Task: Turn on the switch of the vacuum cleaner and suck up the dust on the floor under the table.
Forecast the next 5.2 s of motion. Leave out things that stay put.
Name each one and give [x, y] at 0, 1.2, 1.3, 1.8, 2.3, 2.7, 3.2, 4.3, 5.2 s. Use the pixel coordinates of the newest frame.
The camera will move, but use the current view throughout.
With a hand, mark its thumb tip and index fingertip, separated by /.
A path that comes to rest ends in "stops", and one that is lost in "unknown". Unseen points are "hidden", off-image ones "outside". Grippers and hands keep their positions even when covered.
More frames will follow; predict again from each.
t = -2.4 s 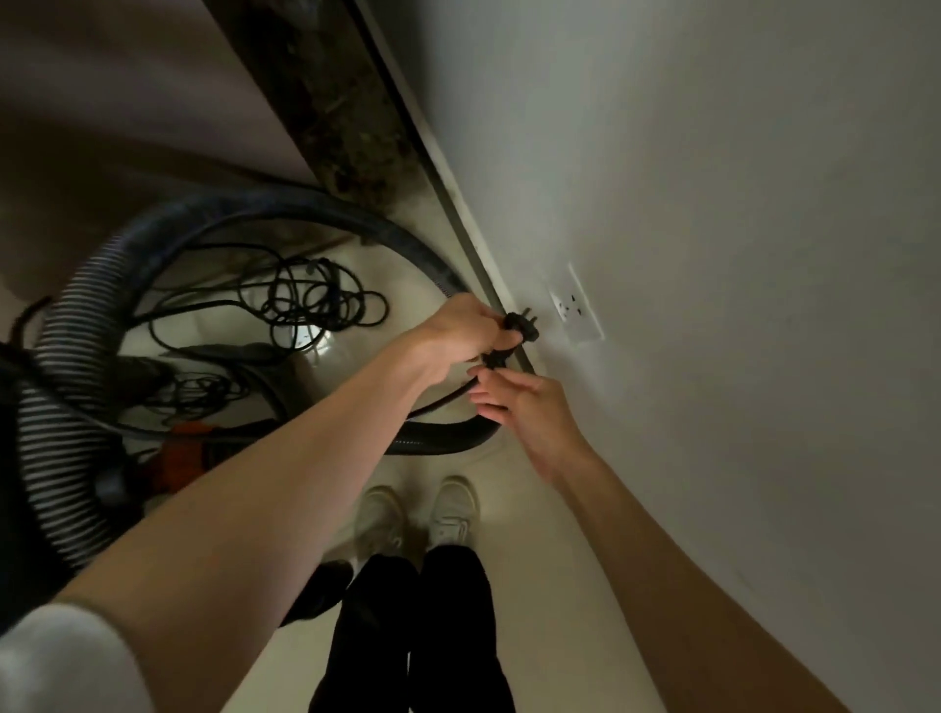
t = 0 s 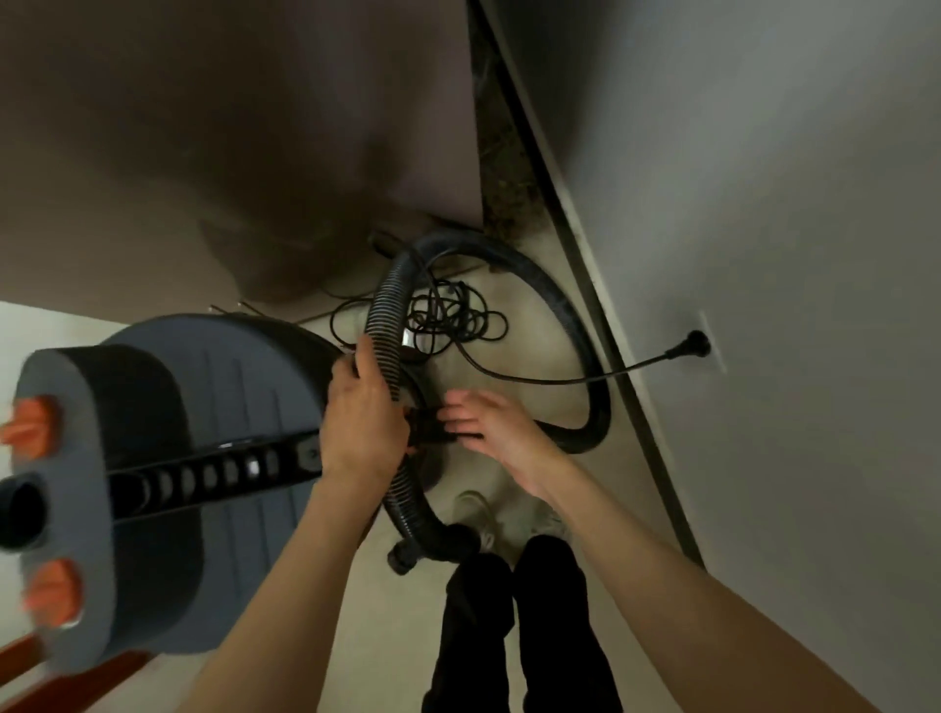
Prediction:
black ribbed vacuum hose with brush nozzle: [387, 331] [416, 376] [454, 373] [638, 351] [855, 526] outside outside hidden hidden
left hand: [394, 405]/[365, 333] [439, 336]/[389, 290] [446, 336]/[415, 296] [560, 374]/[567, 350] outside/[781, 573] outside outside unknown
right hand: [460, 396]/[440, 397] [421, 458]/[415, 440] [460, 439]/[450, 423] [629, 395]/[639, 379] [810, 446]/[792, 462] outside outside unknown

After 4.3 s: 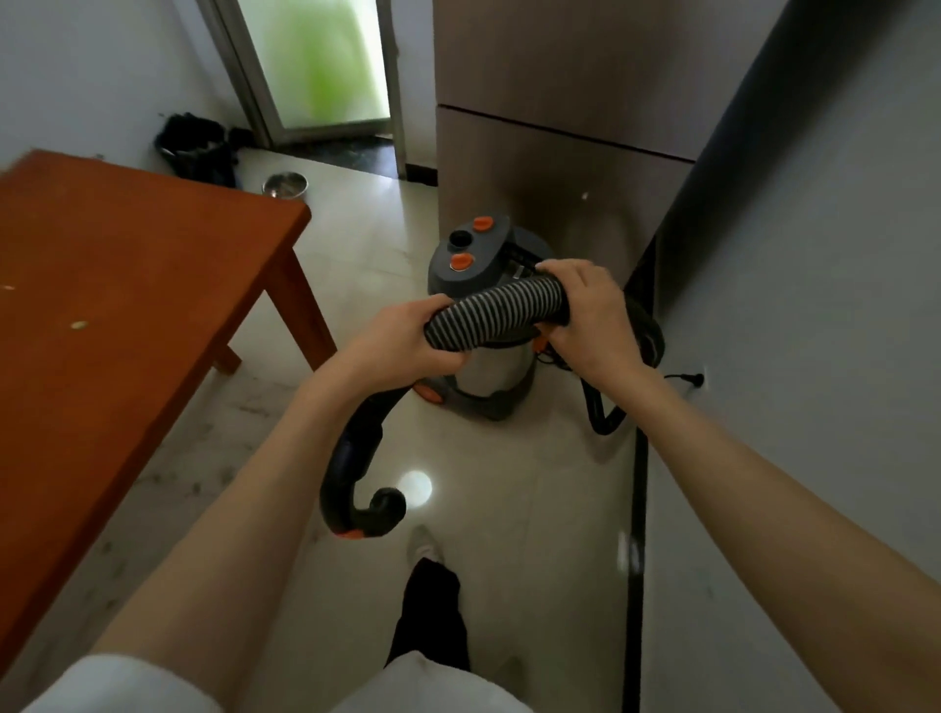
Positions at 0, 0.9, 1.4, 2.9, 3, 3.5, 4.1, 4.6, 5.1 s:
black ribbed vacuum hose with brush nozzle: [497, 310] [457, 117] [410, 148] [447, 269] [453, 269] stops
orange vacuum knob with silver rim: [462, 262] [462, 262] [462, 262] [462, 262] [462, 262] [462, 262] [489, 305] stops
orange vacuum knob: [482, 223] [482, 223] [482, 223] [482, 223] [482, 223] [482, 223] [482, 223] [482, 223] [506, 260]
left hand: [469, 357]/[470, 320] [429, 140]/[419, 120] [405, 166]/[389, 159] [455, 294]/[442, 287] [459, 295]/[448, 289] stops
right hand: [538, 322]/[546, 261] [497, 131]/[503, 98] [506, 220]/[513, 234] [515, 275]/[531, 263] [520, 278]/[535, 263] [519, 286]/[520, 285] [489, 314]/[501, 301] [483, 292]/[500, 297] [504, 253]/[513, 251]

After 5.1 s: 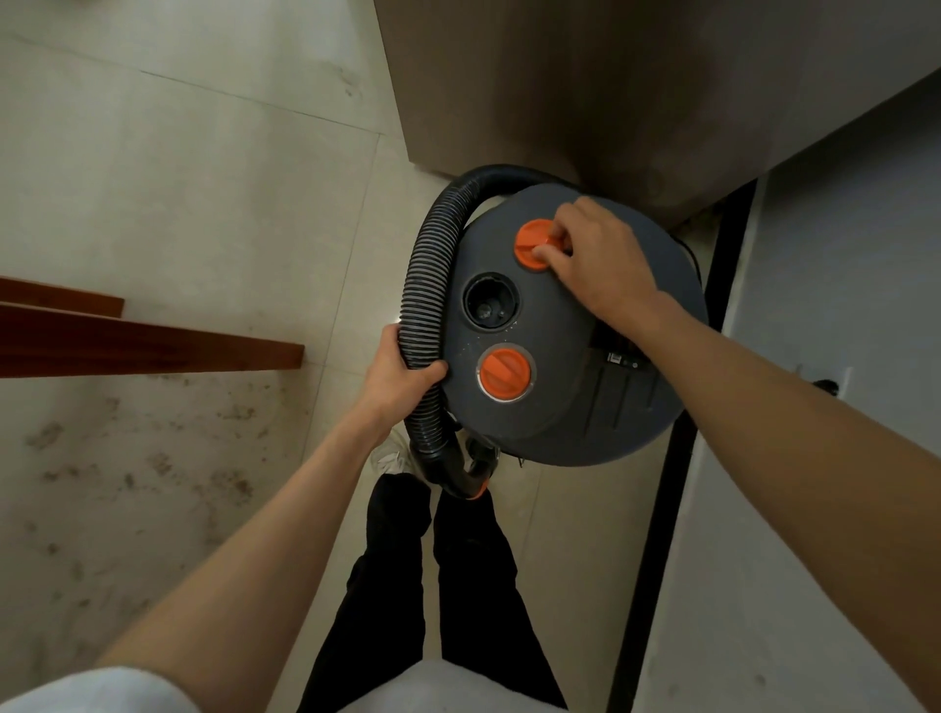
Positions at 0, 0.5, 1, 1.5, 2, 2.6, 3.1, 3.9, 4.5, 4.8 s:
black ribbed vacuum hose with brush nozzle: [428, 284] [428, 284] [421, 269] [354, 169] [299, 299] [285, 482] [265, 584] [315, 524] [362, 487] [373, 491]
left hand: [448, 361]/[418, 324] [448, 363]/[418, 326] [438, 344]/[410, 300] [336, 243]/[302, 168] [195, 352]/[260, 365] [242, 490]/[249, 497] [290, 557]/[266, 579] [211, 559]/[232, 546] [287, 484]/[303, 486] [295, 495]/[306, 483]
right hand: [537, 243]/[558, 232] [533, 242]/[555, 242] [512, 271]/[523, 228] [388, 179]/[380, 106] [351, 282]/[347, 240] [213, 450]/[266, 445] [168, 634]/[206, 610] [308, 555]/[305, 516] [329, 510]/[333, 497] [343, 513]/[347, 502]

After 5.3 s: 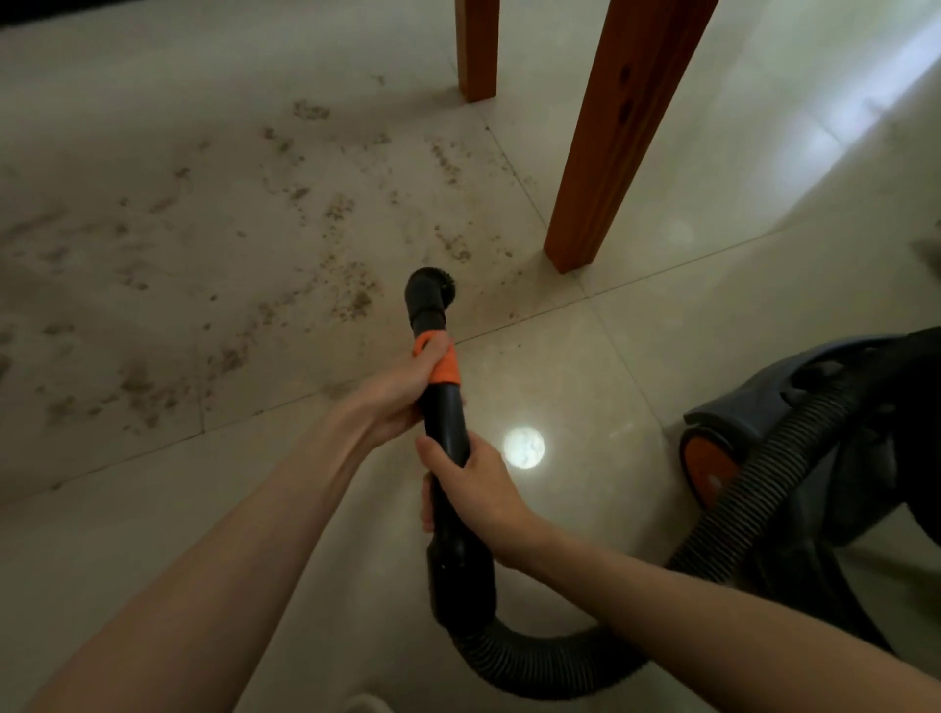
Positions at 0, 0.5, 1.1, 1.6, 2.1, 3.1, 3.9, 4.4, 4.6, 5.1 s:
black ribbed vacuum hose with brush nozzle: [457, 522] [566, 552] [525, 552] [523, 547] [559, 524] [606, 506] [643, 559] [529, 550] [487, 562] [522, 642]
left hand: [453, 333]/[457, 361] [539, 374]/[549, 380] [353, 284]/[397, 296] [396, 283]/[420, 305] [460, 290]/[474, 316] [469, 460]/[451, 382] [506, 412]/[514, 407] [470, 374]/[481, 392] [418, 380]/[439, 392] [434, 422]/[456, 449]
right hand: [416, 440]/[429, 456] [531, 452]/[538, 472] [450, 469]/[463, 465] [453, 461]/[467, 451] [484, 391]/[512, 384] [558, 377]/[561, 398] [582, 412]/[577, 443] [475, 440]/[481, 460] [435, 479]/[446, 504] [451, 539]/[469, 557]

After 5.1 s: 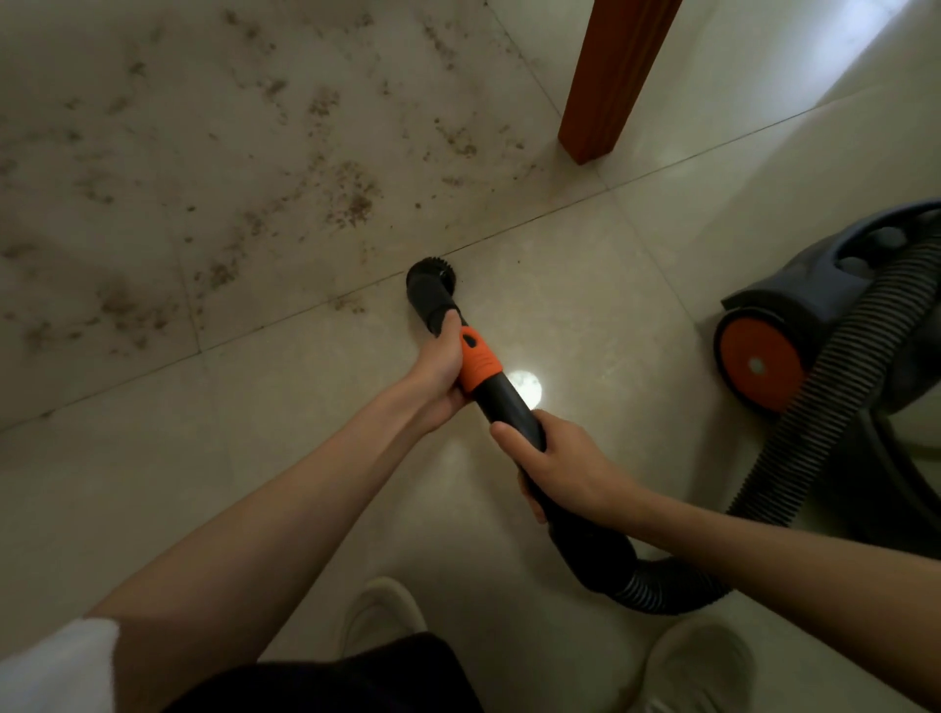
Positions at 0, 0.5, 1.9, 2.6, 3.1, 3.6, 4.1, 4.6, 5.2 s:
black ribbed vacuum hose with brush nozzle: [570, 522] [566, 504] [548, 414] [572, 384] [559, 409] [646, 472] [639, 488] [637, 535] [664, 596]
left hand: [458, 312]/[484, 340] [462, 315]/[474, 333] [479, 235]/[494, 265] [561, 212]/[559, 238] [540, 236]/[543, 237] [687, 280]/[652, 265] [656, 287]/[631, 274] [593, 325]/[555, 306] [591, 367]/[539, 344]
right hand: [489, 423]/[509, 442] [485, 398]/[507, 427] [490, 296]/[493, 335] [555, 267]/[544, 303] [531, 324]/[532, 353] [660, 361]/[638, 390] [645, 370]/[614, 418] [603, 416]/[597, 454] [609, 470]/[620, 512]

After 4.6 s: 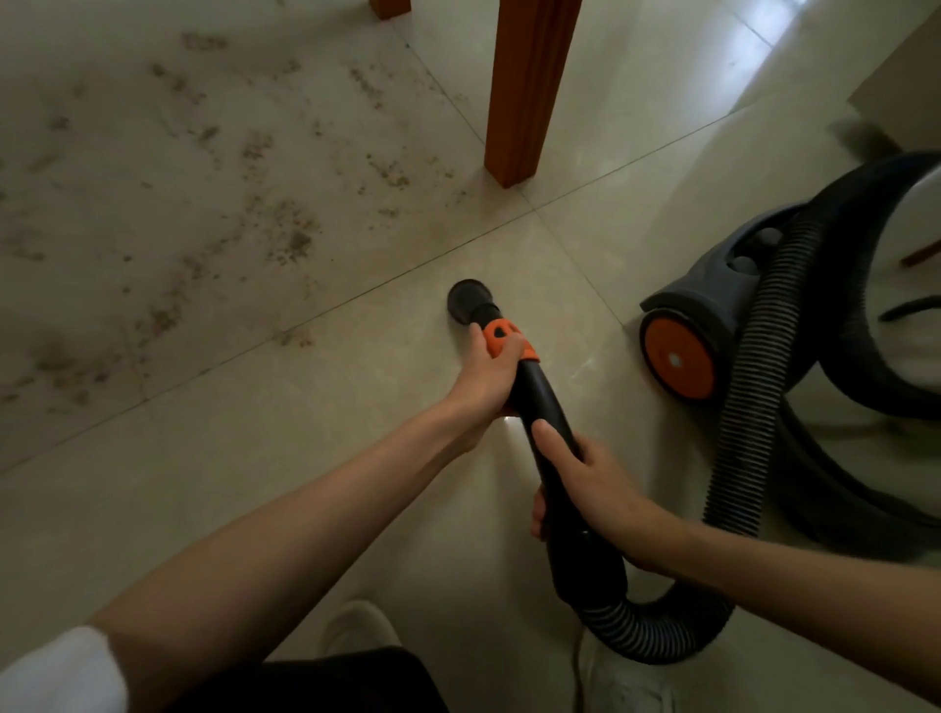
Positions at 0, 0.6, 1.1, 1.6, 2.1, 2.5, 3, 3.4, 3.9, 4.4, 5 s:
black ribbed vacuum hose with brush nozzle: [573, 529] [601, 583] [580, 583] [544, 559] [485, 516] [441, 489] [431, 490] [440, 472] [418, 443] [466, 387] [452, 360]
left hand: [520, 339]/[488, 324] [520, 377]/[476, 360] [466, 395]/[419, 380] [415, 388]/[374, 380] [363, 363]/[324, 361] [302, 352]/[273, 353] [286, 365]/[258, 368] [325, 321]/[290, 324] [298, 300]/[268, 307] [388, 238]/[357, 247] [381, 208]/[369, 221]
right hand: [529, 423]/[529, 458] [539, 472]/[554, 509] [505, 484]/[516, 512] [455, 472]/[469, 498] [397, 443]/[416, 468] [346, 424]/[368, 449] [335, 432]/[360, 456] [357, 400]/[382, 427] [328, 364]/[353, 399] [392, 296]/[410, 340] [383, 256]/[398, 301]

